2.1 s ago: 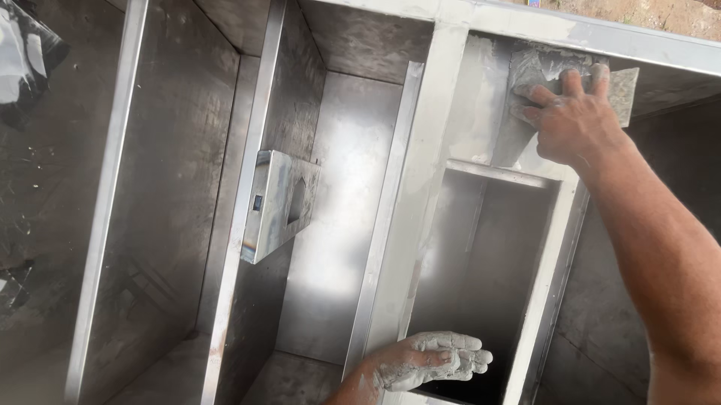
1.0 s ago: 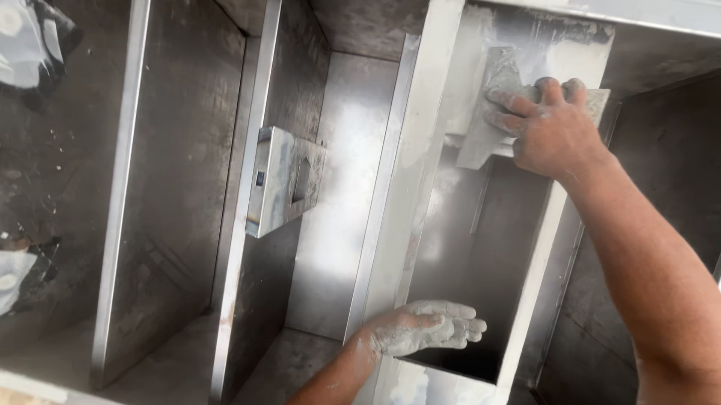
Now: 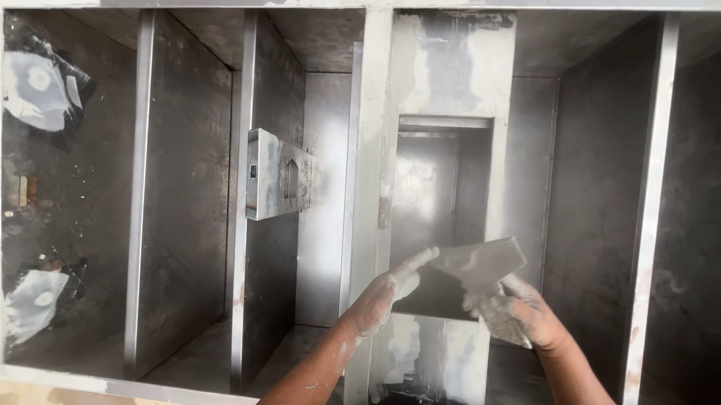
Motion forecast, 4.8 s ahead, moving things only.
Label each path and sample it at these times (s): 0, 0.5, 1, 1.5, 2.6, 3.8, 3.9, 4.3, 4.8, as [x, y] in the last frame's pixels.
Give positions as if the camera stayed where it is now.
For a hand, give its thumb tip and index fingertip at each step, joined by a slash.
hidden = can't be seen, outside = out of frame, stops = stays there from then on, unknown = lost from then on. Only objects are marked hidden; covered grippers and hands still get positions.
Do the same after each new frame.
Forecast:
T-shaped putty scraper: [482, 270] [406, 353] [365, 243] [289, 306] [348, 312] [350, 313] [352, 310] [349, 310] [346, 298]
left hand: [390, 282]/[425, 256] [408, 256]/[417, 224] [365, 278]/[354, 286] [294, 330]/[288, 319] [338, 339]/[326, 320] [338, 340]/[324, 319] [343, 341]/[331, 317] [342, 330]/[337, 310] [340, 314]/[341, 300]
right hand: [501, 303]/[475, 267] [448, 362]/[410, 330] [435, 190]/[439, 136] [409, 65]/[414, 47] unknown

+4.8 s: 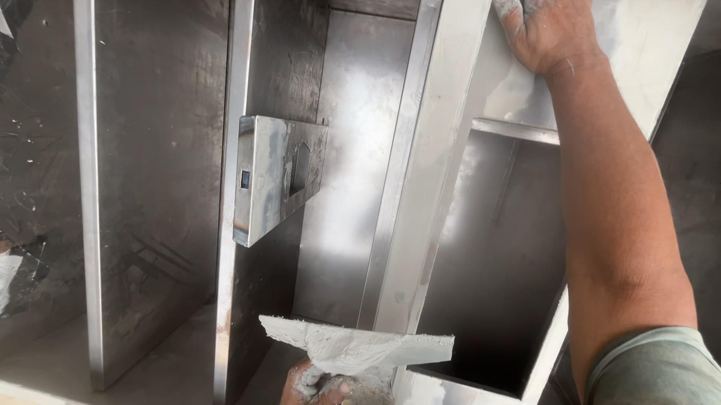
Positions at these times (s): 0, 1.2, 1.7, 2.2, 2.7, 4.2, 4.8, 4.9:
T-shaped putty scraper: [355, 352] outside outside outside outside outside outside outside
left hand: [346, 380]/[348, 348] outside outside outside outside outside outside outside
right hand: [501, 6]/outside outside outside outside outside outside outside outside

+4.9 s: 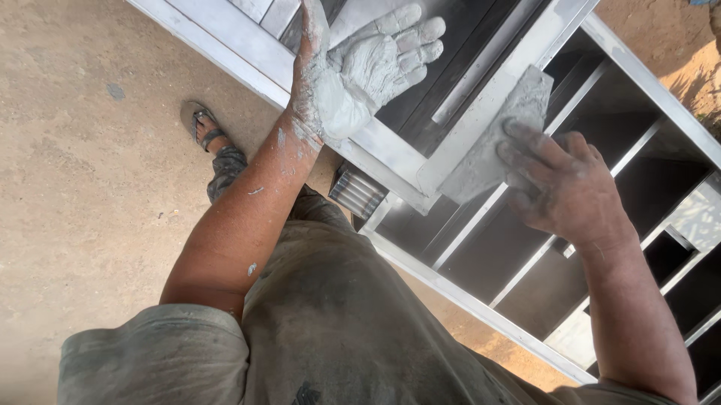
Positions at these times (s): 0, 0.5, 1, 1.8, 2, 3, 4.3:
T-shaped putty scraper: [505, 141] [530, 74] [631, 11] [382, 256] [427, 214] [382, 182] [421, 174]
left hand: [305, 2]/[412, 20] outside/[414, 18] outside/[432, 46] outside/[316, 93] outside/[315, 99] outside/[260, 60] outside/[246, 59]
right hand: [517, 189]/[503, 154] [546, 117]/[535, 84] [587, 52]/[612, 7] [372, 281]/[351, 233] [390, 239]/[401, 214] [342, 213]/[369, 177] [392, 203]/[409, 174]

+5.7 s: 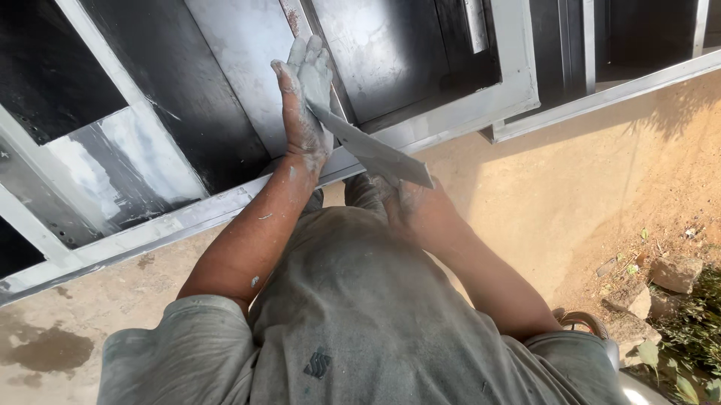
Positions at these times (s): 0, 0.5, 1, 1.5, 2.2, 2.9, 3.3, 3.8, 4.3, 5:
T-shaped putty scraper: [377, 158] [501, 56] [386, 151] [529, 167] [523, 134] [562, 80] [592, 76] [622, 152] [500, 174] [439, 206]
left hand: [270, 67]/[300, 38] [286, 84]/[323, 63] [209, 57]/[228, 28] [362, 125]/[406, 135] [345, 132]/[393, 152] [408, 218]/[451, 169] [522, 238]/[509, 156] [627, 124]/[590, 46] [532, 203]/[511, 189] [476, 228]/[455, 215]
right hand: [386, 190]/[383, 167] [537, 101]/[533, 69] [325, 177]/[321, 153] [512, 184]/[515, 157] [516, 180]/[511, 158] [593, 100]/[561, 91] [626, 92]/[587, 75] [669, 170]/[595, 164] [594, 115]/[563, 52] [546, 111]/[561, 71]

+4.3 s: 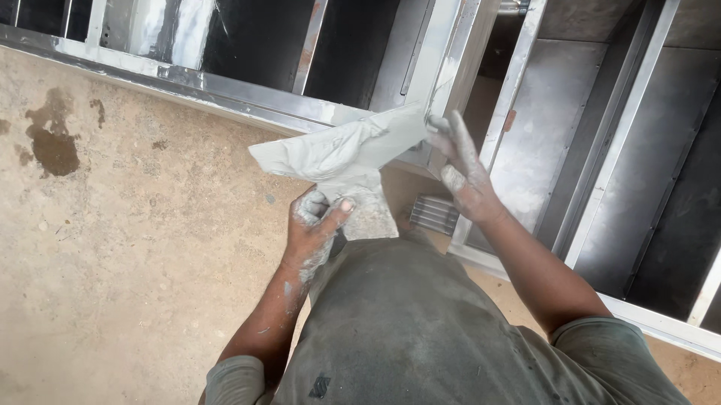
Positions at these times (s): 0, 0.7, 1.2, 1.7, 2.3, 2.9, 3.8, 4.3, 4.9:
T-shaped putty scraper: [344, 160] [295, 160] [297, 166] [301, 96] [260, 49] [198, 138] [297, 126] [340, 170] [230, 111]
left hand: [350, 205]/[351, 190] [307, 203]/[306, 187] [306, 205]/[306, 188] [300, 145]/[302, 124] [229, 83]/[246, 73] [144, 109]/[191, 122] [244, 125]/[294, 103] [282, 160]/[313, 154] [188, 123]/[220, 105]
right hand: [443, 174]/[455, 115] [447, 186]/[458, 142] [451, 170]/[448, 131] [467, 94]/[483, 48] [384, 180]/[408, 165] [191, 116]/[118, 95] [440, 115]/[465, 68] [397, 178]/[457, 138] [291, 135]/[297, 86]

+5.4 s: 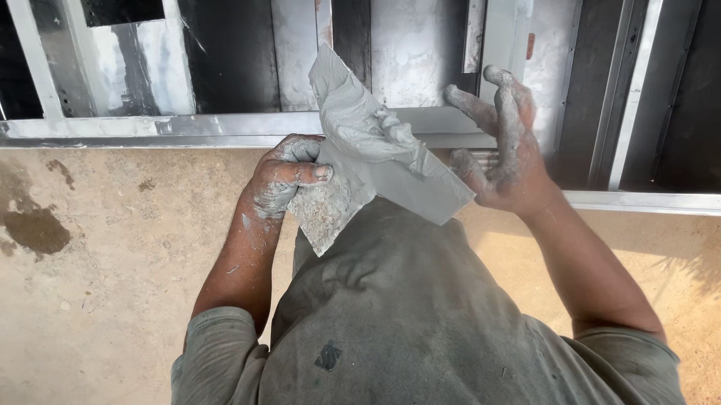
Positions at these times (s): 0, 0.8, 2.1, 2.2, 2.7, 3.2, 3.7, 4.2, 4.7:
T-shaped putty scraper: [372, 152] [383, 119] [88, 213] [98, 177] outside outside outside [194, 46] [178, 69]
left hand: [318, 175]/[342, 159] [357, 160]/[358, 131] [96, 253]/[111, 232] [94, 222]/[112, 205] outside outside outside [30, 93]/[88, 57] [42, 87]/[102, 63]
right hand: [439, 155]/[490, 81] [514, 184]/[533, 139] [170, 232]/[155, 194] [149, 211]/[136, 177] outside outside outside [216, 71]/[194, 55] [200, 92]/[181, 88]

